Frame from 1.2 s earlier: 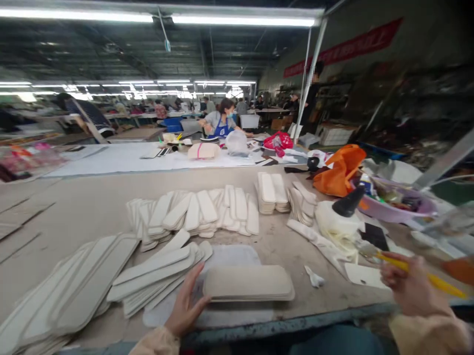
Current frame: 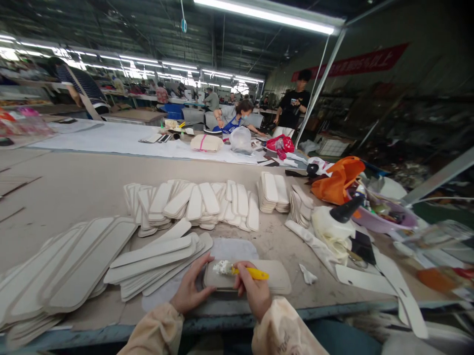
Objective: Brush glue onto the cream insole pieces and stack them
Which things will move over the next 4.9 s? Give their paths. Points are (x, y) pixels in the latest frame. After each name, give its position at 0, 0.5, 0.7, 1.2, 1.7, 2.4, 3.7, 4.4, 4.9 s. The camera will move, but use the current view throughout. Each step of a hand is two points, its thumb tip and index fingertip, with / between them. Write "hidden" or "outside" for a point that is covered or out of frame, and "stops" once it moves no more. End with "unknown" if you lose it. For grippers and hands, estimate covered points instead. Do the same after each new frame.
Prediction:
yellow glue brush: (241, 270) (304, 279) (308, 283) (238, 279) (296, 286) (292, 282) hidden hidden (324, 309)
cream insole strip: (152, 250) (152, 250) (152, 250) (152, 250) (152, 250) (152, 250) (155, 251) (154, 248) (222, 279)
left hand: (213, 286)/(209, 255) (212, 284)/(210, 255) (212, 283)/(209, 255) (213, 286)/(209, 255) (212, 285)/(210, 256) (212, 283)/(210, 256) (165, 252)/(168, 248) (163, 246)/(160, 251) (207, 270)/(206, 276)
right hand: (241, 263)/(234, 269) (301, 269)/(293, 272) (304, 272)/(297, 274) (234, 269)/(228, 277) (291, 275)/(285, 281) (288, 273)/(280, 275) unknown

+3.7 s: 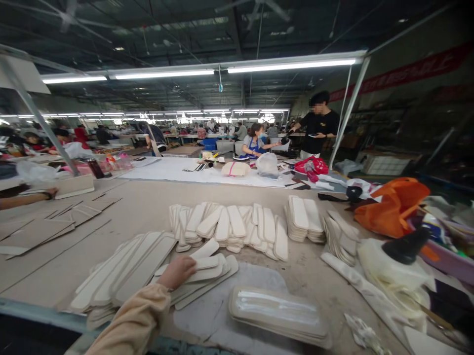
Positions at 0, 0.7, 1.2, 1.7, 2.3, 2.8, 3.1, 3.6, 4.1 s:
yellow glue brush: hidden hidden outside outside (329, 316) (327, 315) (299, 315) (320, 325) (331, 322)
cream insole strip: (188, 265) (188, 262) (246, 302) (284, 354) (273, 302) (272, 303) (271, 304) (273, 306) (277, 307)
left hand: (196, 268)/(198, 264) (195, 261)/(192, 266) (231, 289)/(230, 296) (252, 353)/(250, 353) (238, 288)/(236, 279) (238, 289)/(237, 286) (238, 290)/(237, 285) (239, 289)/(237, 284) (241, 288)/(243, 284)

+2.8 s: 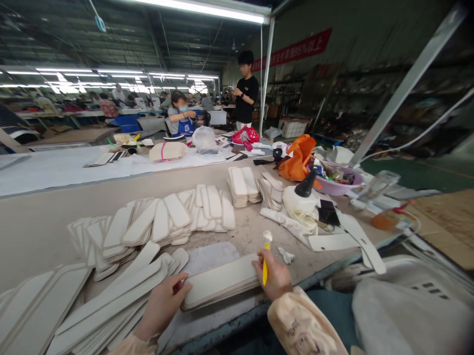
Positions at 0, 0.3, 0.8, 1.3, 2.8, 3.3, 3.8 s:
yellow glue brush: (266, 260) (245, 274) (262, 271) (269, 264) (270, 251) (277, 244) (276, 245)
beige insole base piece: (221, 281) (221, 281) (221, 281) (221, 281) (238, 299) (244, 303) (242, 309)
cream insole strip: (221, 278) (219, 280) (221, 280) (226, 278) (238, 299) (244, 303) (242, 308)
left hand: (188, 283)/(188, 278) (188, 284)/(188, 278) (190, 282)/(188, 276) (193, 279)/(196, 272) (228, 301)/(233, 310) (233, 347)/(245, 335) (232, 353)/(244, 335)
right hand: (259, 261)/(258, 256) (238, 280)/(237, 276) (253, 274)/(254, 265) (261, 266)/(261, 256) (252, 253)/(262, 251) (261, 244)/(270, 244) (260, 245)/(269, 246)

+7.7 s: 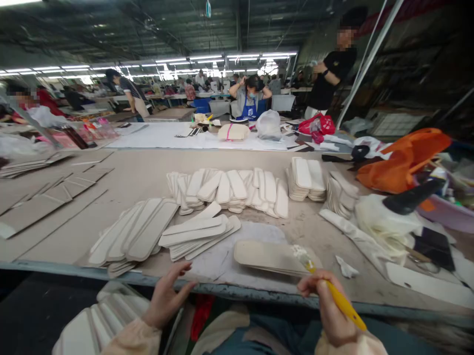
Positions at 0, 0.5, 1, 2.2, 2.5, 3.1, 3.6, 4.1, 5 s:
yellow glue brush: (329, 287) (276, 262) (278, 258) (282, 269) (326, 279) (275, 266) (332, 277) (276, 282) (273, 260)
left hand: (192, 279)/(190, 262) (244, 265)/(241, 233) (242, 262)/(240, 231) (242, 261)/(239, 234) (242, 261)/(241, 236) (242, 261)/(239, 232) stops
right hand: (322, 281)/(316, 279) (271, 257)/(266, 263) (274, 253)/(269, 261) (278, 261)/(274, 272) (321, 269)/(314, 274) (273, 262)/(266, 270) (322, 266)/(314, 271) (266, 278)/(263, 282) (275, 254)/(268, 265)

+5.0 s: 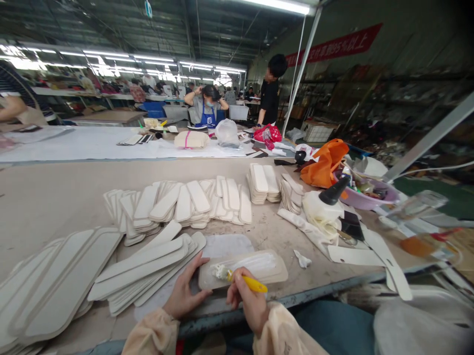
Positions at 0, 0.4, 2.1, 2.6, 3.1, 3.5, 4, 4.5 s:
yellow glue brush: (239, 278) (232, 278) hidden hidden hidden (280, 307) (302, 276) (287, 262)
cream insole strip: (140, 259) (140, 259) (136, 264) (142, 260) (146, 240) (241, 327) (245, 289) (242, 267)
left hand: (210, 287)/(202, 252) (210, 289)/(202, 253) (175, 249)/(176, 247) (173, 249)/(171, 249) (153, 235)/(153, 237) (243, 306)/(242, 313) (211, 289)/(211, 276) (209, 264)/(209, 253)
right hand: (240, 271)/(235, 285) (230, 272)/(225, 286) unknown

